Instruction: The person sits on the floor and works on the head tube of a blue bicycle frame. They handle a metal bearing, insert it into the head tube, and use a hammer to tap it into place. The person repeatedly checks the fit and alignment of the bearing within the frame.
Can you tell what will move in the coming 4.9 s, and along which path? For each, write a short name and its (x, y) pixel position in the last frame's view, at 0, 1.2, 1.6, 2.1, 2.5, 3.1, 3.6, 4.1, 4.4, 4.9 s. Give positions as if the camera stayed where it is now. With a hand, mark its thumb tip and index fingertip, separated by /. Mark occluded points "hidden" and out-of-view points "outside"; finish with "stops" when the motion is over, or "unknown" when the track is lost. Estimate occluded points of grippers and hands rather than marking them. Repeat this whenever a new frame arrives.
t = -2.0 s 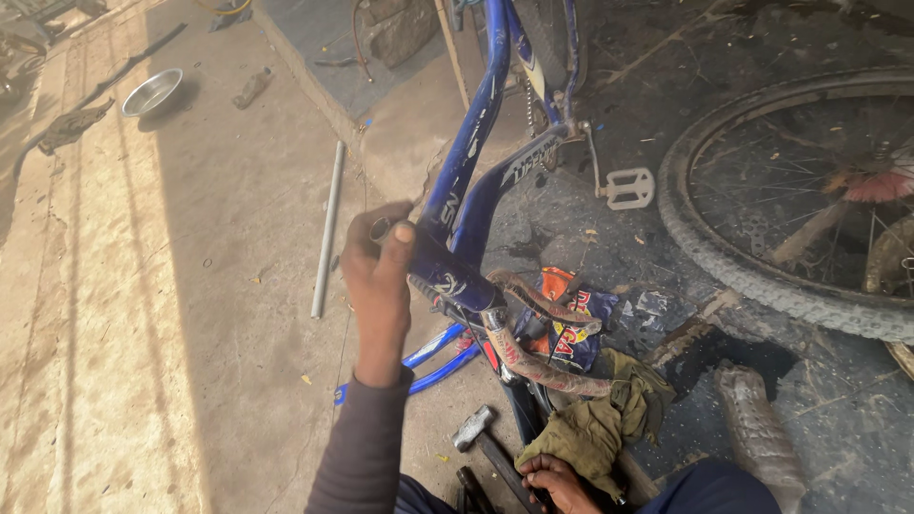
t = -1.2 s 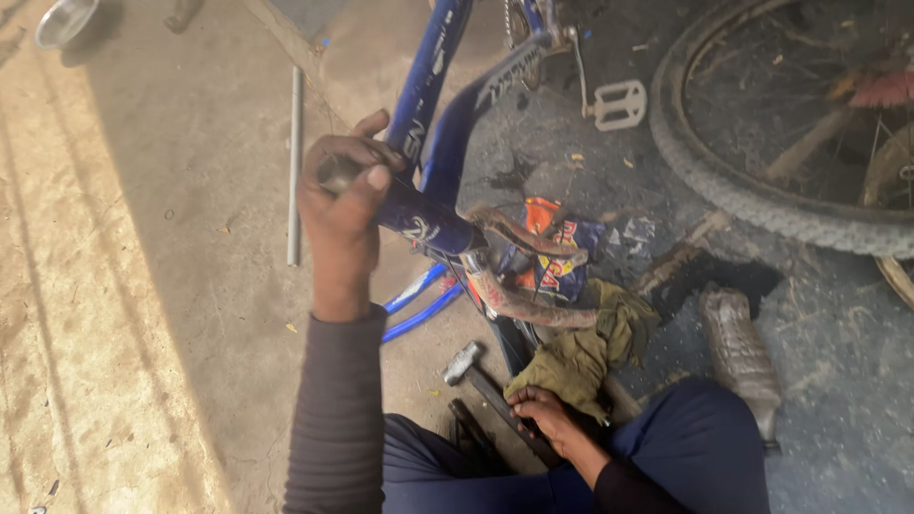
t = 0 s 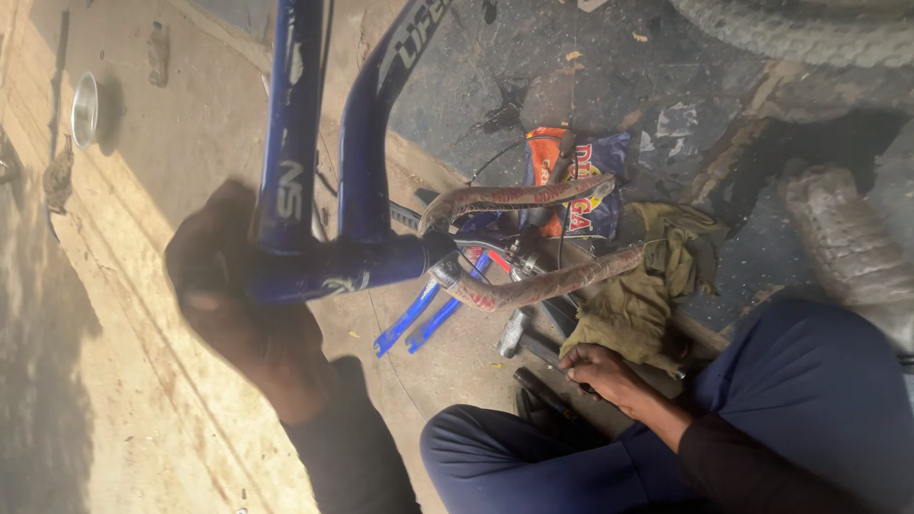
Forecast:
blue bicycle frame: (357, 157) (224, 253) (174, 314) (196, 348) (281, 277) (372, 200) (398, 134) (381, 122) (392, 135) (370, 111)
plastic-wrapped bicycle fork: (500, 257) (500, 257) (500, 257) (500, 257) (500, 257) (435, 322) (416, 348) (443, 327) (452, 332) (476, 307)
left hand: (239, 267)/(238, 225) (170, 470)/(191, 412) (212, 494)/(222, 437) (249, 473)/(251, 418) unknown
right hand: (571, 374)/(565, 369) (565, 367)/(559, 364) (562, 357)/(554, 353) (546, 359)/(554, 367) (561, 352)/(537, 364) (531, 267)/(516, 247) (493, 277)/(477, 246) (523, 309)/(534, 285) (533, 318)/(545, 289) (551, 318)/(554, 284)

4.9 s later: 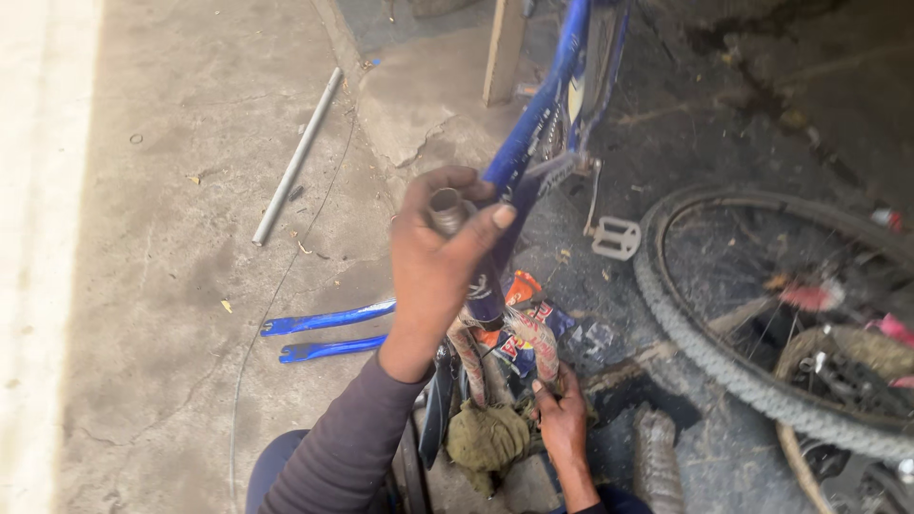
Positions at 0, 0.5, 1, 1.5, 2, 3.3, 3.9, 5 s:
blue bicycle frame: (521, 164) (424, 218) (395, 205) (365, 193) (524, 162) stops
plastic-wrapped bicycle fork: (511, 337) (498, 345) (502, 337) (483, 338) (489, 351) stops
hammer: (410, 464) (410, 464) (410, 464) hidden hidden (413, 433) (378, 491) (457, 457)
left hand: (505, 213)/(467, 175) (484, 220)/(482, 205) (455, 220)/(421, 178) (441, 299)/(422, 257) (468, 434)/(470, 434) outside outside outside
right hand: (536, 382)/(549, 360) (532, 385)/(540, 360) (565, 375)/(560, 347) (575, 372)/(557, 349) (538, 459)/(530, 447) (424, 482)/(429, 474) (385, 502)/(389, 506) (444, 472)/(439, 454)

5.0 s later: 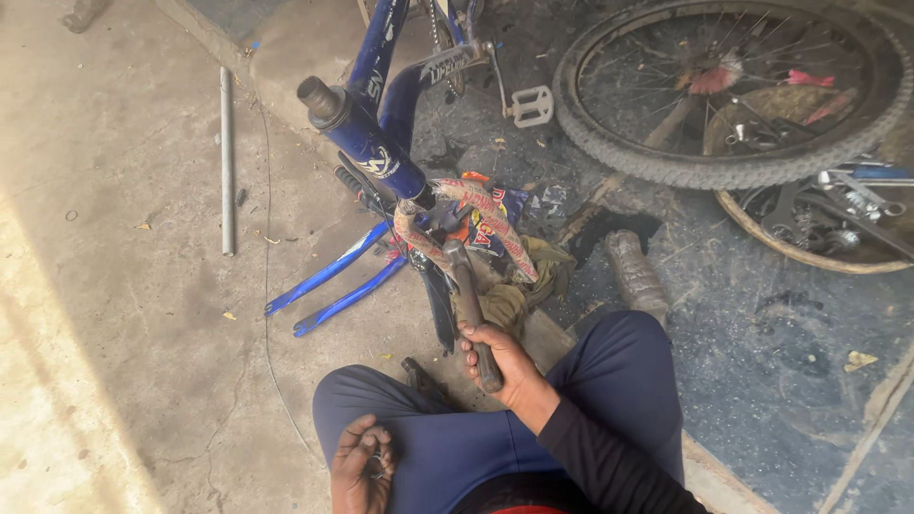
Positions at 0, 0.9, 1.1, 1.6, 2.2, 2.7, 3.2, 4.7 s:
blue bicycle frame: (393, 100) (389, 127) (377, 122) (356, 135) (352, 138) (371, 117) (365, 118) (364, 107)
plastic-wrapped bicycle fork: (460, 221) (513, 206) (531, 192) (545, 195) (545, 207) (525, 218) (506, 210) (488, 198)
hammer: (471, 307) (461, 280) (463, 298) (467, 313) (434, 336) (442, 321) (446, 311) (504, 336)
left hand: (371, 437)/(370, 419) (387, 81)/(358, 107) (360, 103)/(345, 105) (301, 136)/(309, 140) (301, 158)/(303, 140) (327, 120)/(327, 123) (312, 117)/(314, 112) (325, 94)/(310, 112)
right hand: (467, 326)/(459, 321) (494, 311)/(469, 290) (497, 328)/(471, 305) (495, 341)/(478, 325) (494, 377)/(474, 334) (495, 366)/(468, 337) (488, 350)/(464, 331) (529, 372)/(516, 343)

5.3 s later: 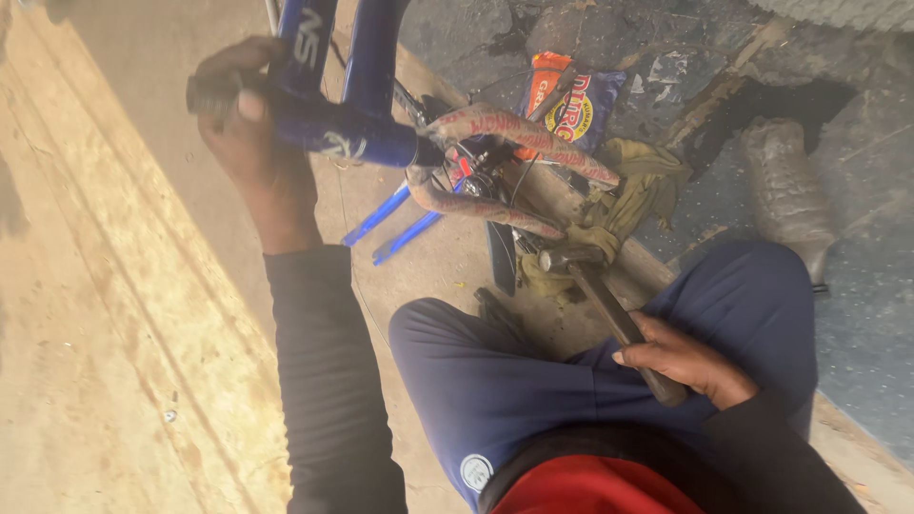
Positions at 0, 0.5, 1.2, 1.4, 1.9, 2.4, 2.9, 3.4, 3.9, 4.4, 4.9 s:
blue bicycle frame: (364, 71) (358, 52) (254, 8) (311, 22) outside (323, 5) (316, 10) outside outside outside outside
plastic-wrapped bicycle fork: (486, 160) (437, 222) (464, 174) (459, 173) (466, 155) (456, 159) (462, 156) (457, 160) (461, 159) (417, 157) (495, 133)
hammer: (603, 307) (633, 340) (546, 337) stops
left hand: (253, 100)/(250, 62) (236, 120)/(254, 62) (466, 210)/(444, 184) (464, 198)/(445, 176) (476, 195)/(462, 181) (467, 196)/(452, 179) (473, 195)/(456, 176) (464, 194)/(445, 174) (464, 193)/(450, 175) (399, 197)/(384, 178) outside
right hand: (620, 355)/(615, 331) (637, 374)/(654, 356) (128, 187)/(145, 107) (152, 161)/(180, 95) (173, 148)/(175, 76) (173, 150)/(175, 83) (153, 156)/(165, 93) (158, 133)/(153, 64) (200, 97)/(206, 35) (592, 233)/(605, 203) (573, 155)/(588, 116)

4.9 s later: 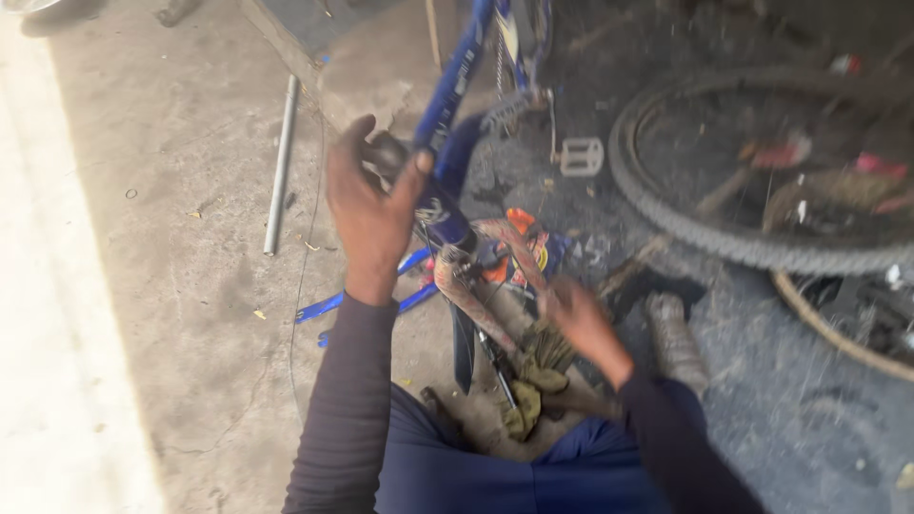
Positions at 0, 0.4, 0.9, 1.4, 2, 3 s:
blue bicycle frame: (450, 143) (467, 143) (462, 156) (438, 152) (422, 155) (467, 138)
plastic-wrapped bicycle fork: (488, 271) (484, 254) (499, 256) (513, 244) (493, 246) (542, 204)
hammer: (497, 444) (497, 444) (497, 444) (497, 444) (497, 444) (546, 351)
left hand: (423, 159)/(371, 131) (447, 104)/(424, 103) (470, 102)/(437, 108) (379, 140)/(374, 127) (341, 150)/(350, 153) (445, 109)/(438, 129)
right hand: (543, 307)/(554, 283) (509, 253)/(511, 245) (532, 289)/(530, 282) (538, 287)/(543, 268) (509, 293)/(519, 263) (571, 344)/(571, 318)

